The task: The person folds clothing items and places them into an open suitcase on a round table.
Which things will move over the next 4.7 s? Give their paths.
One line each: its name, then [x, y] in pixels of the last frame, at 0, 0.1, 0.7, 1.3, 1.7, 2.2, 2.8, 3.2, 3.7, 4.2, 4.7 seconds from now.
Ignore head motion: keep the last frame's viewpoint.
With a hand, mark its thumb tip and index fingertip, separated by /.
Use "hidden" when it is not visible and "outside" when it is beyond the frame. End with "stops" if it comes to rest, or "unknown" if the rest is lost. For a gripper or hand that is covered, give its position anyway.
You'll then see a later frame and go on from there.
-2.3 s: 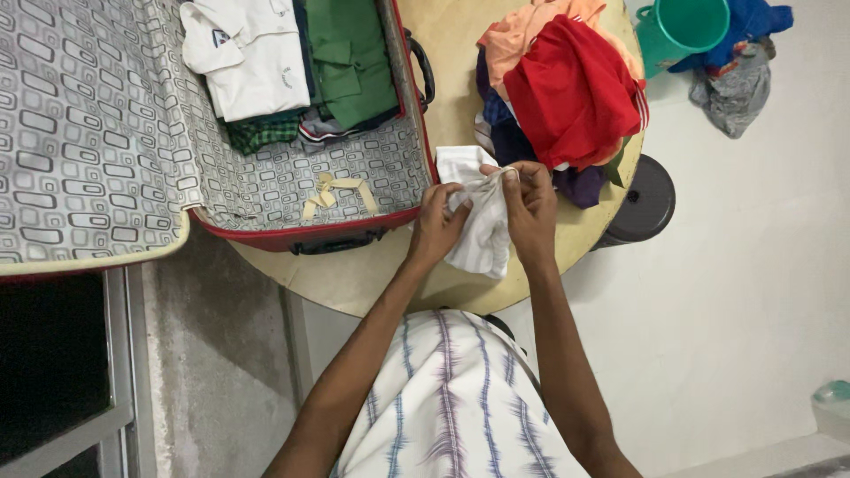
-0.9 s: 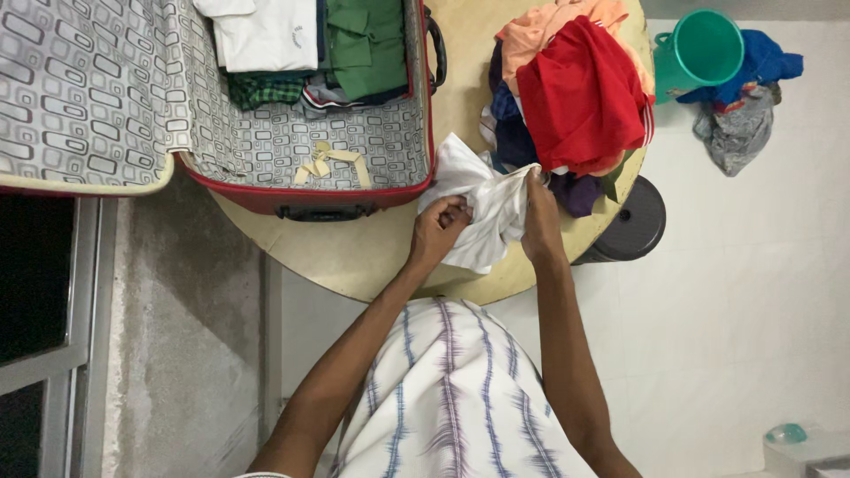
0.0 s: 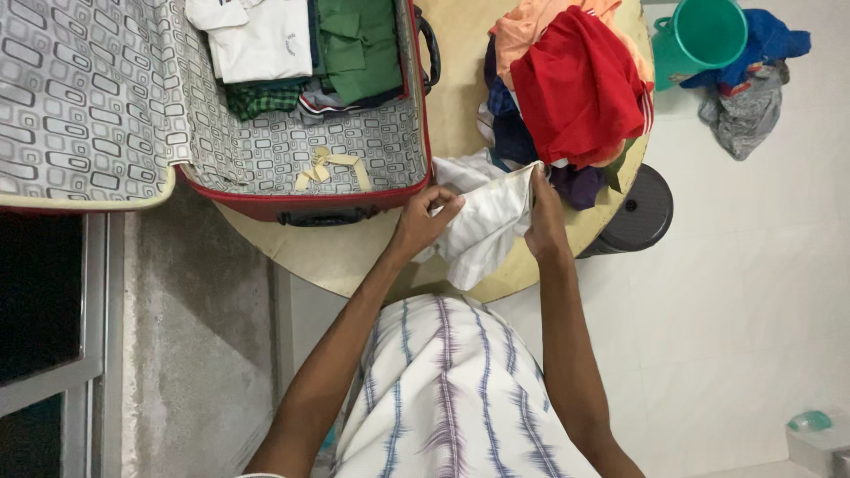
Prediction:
left hand: [459, 203]/[456, 203] [461, 211]/[460, 202] [455, 199]/[452, 191] [454, 197]/[451, 189] [450, 197]/[446, 191] [447, 209]/[438, 202] [451, 201]/[447, 190] [439, 198]/[436, 192] [449, 201]/[449, 204] [451, 203]/[451, 202] [447, 202]/[443, 195]
right hand: [541, 166]/[515, 170] [546, 166]/[519, 167] [539, 170]/[521, 184] [469, 195]/[474, 177] [456, 202]/[462, 190] [468, 189]/[470, 187] [467, 190]/[468, 188] [463, 198]/[463, 194] [459, 200]/[460, 198] stops

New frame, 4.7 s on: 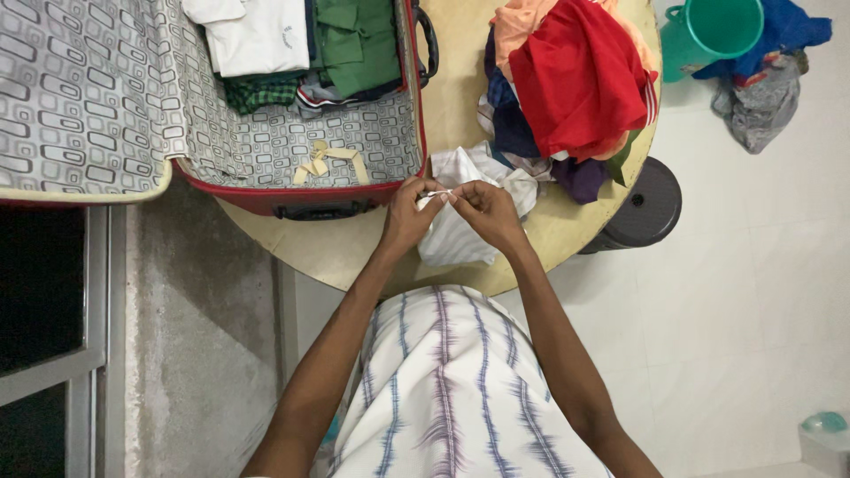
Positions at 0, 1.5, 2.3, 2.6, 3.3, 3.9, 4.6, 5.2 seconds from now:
left hand: [444, 198]/[440, 190] [439, 200]/[438, 192] [417, 186]/[413, 182] [408, 188]/[405, 185] [437, 205]/[432, 194] [434, 195]/[428, 191] [430, 197]/[430, 193] [441, 200]/[436, 191]
right hand: [453, 198]/[454, 197] [451, 201]/[449, 198] [449, 210]/[452, 200] [454, 204]/[454, 196] [445, 200]/[448, 195] [434, 197]/[435, 191] [436, 200]/[438, 193] [444, 197]/[442, 194]

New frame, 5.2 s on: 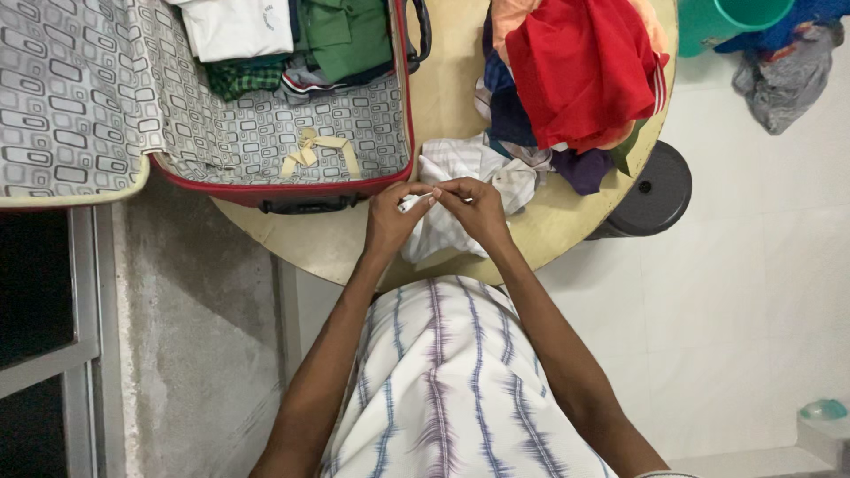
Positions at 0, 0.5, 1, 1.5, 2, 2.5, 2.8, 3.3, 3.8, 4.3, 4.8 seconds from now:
white striped shirt: [466, 190] [453, 195] [457, 197] [453, 196] [437, 196] [452, 197] [506, 174] [549, 199] [561, 202] [549, 186] [532, 209]
left hand: [434, 199]/[430, 188] [432, 195]/[427, 182] [431, 194]/[426, 186] [419, 185]/[415, 178] [355, 158]/[351, 150] [324, 193]/[323, 185] [414, 222]/[415, 214] [495, 149]/[477, 113] [466, 129]/[466, 127] [455, 57]/[456, 57] [565, 115]/[572, 101]
right hand: [439, 193]/[437, 190] [436, 191]/[436, 187] [441, 191]/[436, 185] [434, 205]/[442, 194] [475, 235]/[490, 217] [559, 179]/[555, 157] [569, 123]/[596, 103] [656, 143]/[676, 119] [696, 153]/[702, 122] [690, 167]/[687, 129] [596, 122]/[584, 91]

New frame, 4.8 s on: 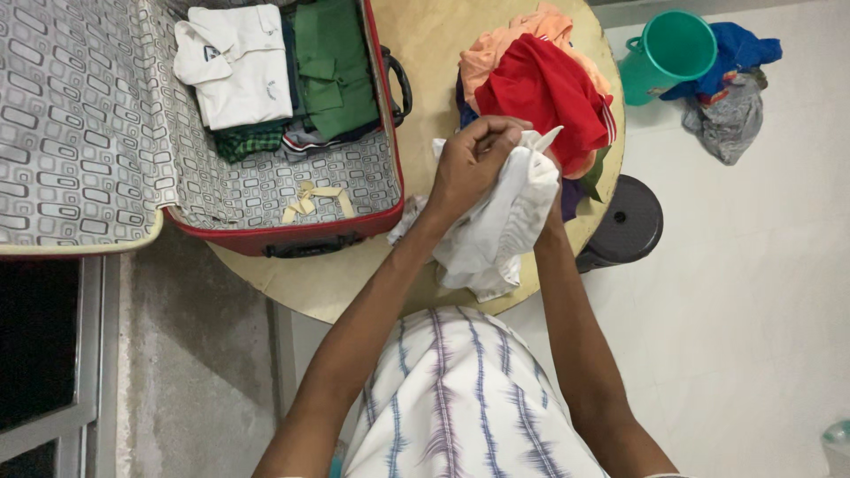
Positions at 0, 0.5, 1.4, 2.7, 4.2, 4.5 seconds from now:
white striped shirt: [502, 219] [523, 169] [473, 213] [450, 179] stops
left hand: [516, 136]/[521, 125] [502, 228]/[463, 167] [442, 184]/[469, 176] [487, 93]/[497, 65] outside outside
right hand: [544, 140]/[531, 116] [570, 130]/[551, 96] [509, 232]/[470, 233] [682, 120]/[633, 87] outside outside

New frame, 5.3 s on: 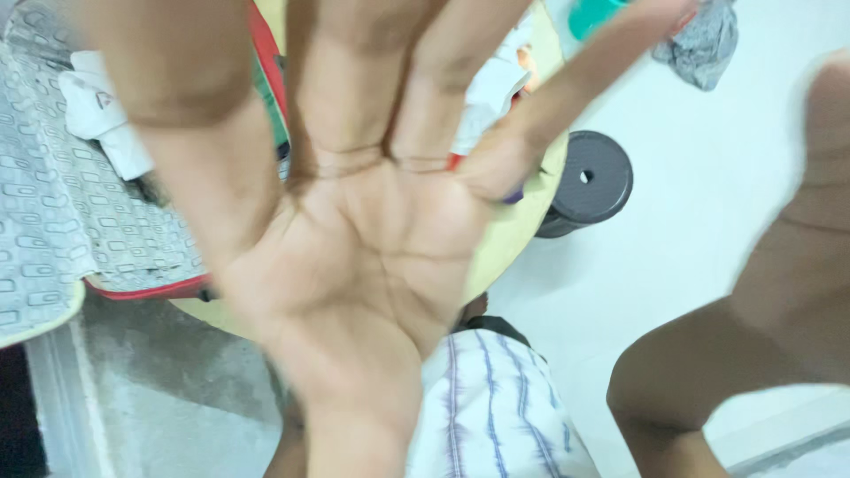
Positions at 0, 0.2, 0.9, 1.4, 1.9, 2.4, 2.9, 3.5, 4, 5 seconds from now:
white striped shirt: [489, 93] [489, 93] [489, 93] outside outside outside outside outside outside outside
pile of mixed colored clothes: [511, 166] [511, 166] [511, 166] outside [419, 58] [400, 19] outside outside [372, 2] outside
left hand: [450, 386]/[400, 84] [505, 160]/[418, 41] [419, 129]/[375, 131] [406, 73]/[350, 71] [392, 138]/[367, 151] [376, 122]/[361, 132] [353, 70]/[338, 82] [338, 50]/[322, 67] [337, 47]/[322, 64] [388, 87]/[368, 98]
right hand: outside [794, 122]/[750, 56] [498, 117]/[509, 124] [456, 110]/[480, 121] [440, 127]/[443, 128] [419, 85]/[422, 81] [397, 50]/[397, 40] [384, 56]/[398, 54] [386, 54]/[390, 51] [423, 74]/[440, 66]

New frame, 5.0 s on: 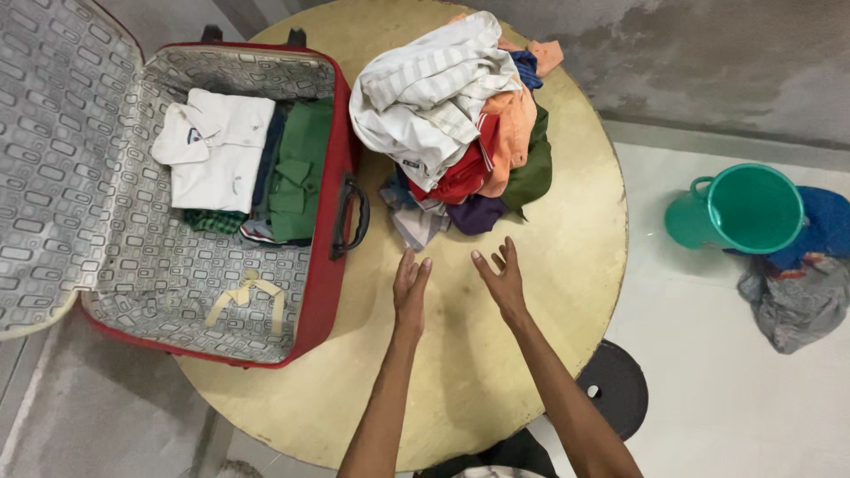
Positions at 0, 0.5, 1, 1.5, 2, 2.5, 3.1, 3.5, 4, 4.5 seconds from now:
folded white polo shirt: [215, 150] [215, 150] [215, 150] [215, 150] [215, 150] [215, 150] [236, 140] [240, 144] [236, 190] [178, 269]
left hand: [426, 263]/[410, 250] [471, 334]/[448, 306] [407, 353]/[395, 316] [284, 385]/[292, 336] [232, 376]/[242, 328] [220, 309]/[229, 275] [252, 228]/[268, 224] [244, 227]/[256, 234] [240, 227]/[250, 223] [156, 293]/[172, 275]
right hand: [476, 256]/[509, 237] [472, 338]/[488, 301] [406, 357]/[415, 315] [282, 384]/[303, 341] [237, 375]/[256, 330] [233, 311]/[251, 273] [256, 191]/[281, 199] [269, 190]/[283, 186] [238, 251]/[250, 250] [252, 268]/[255, 263]

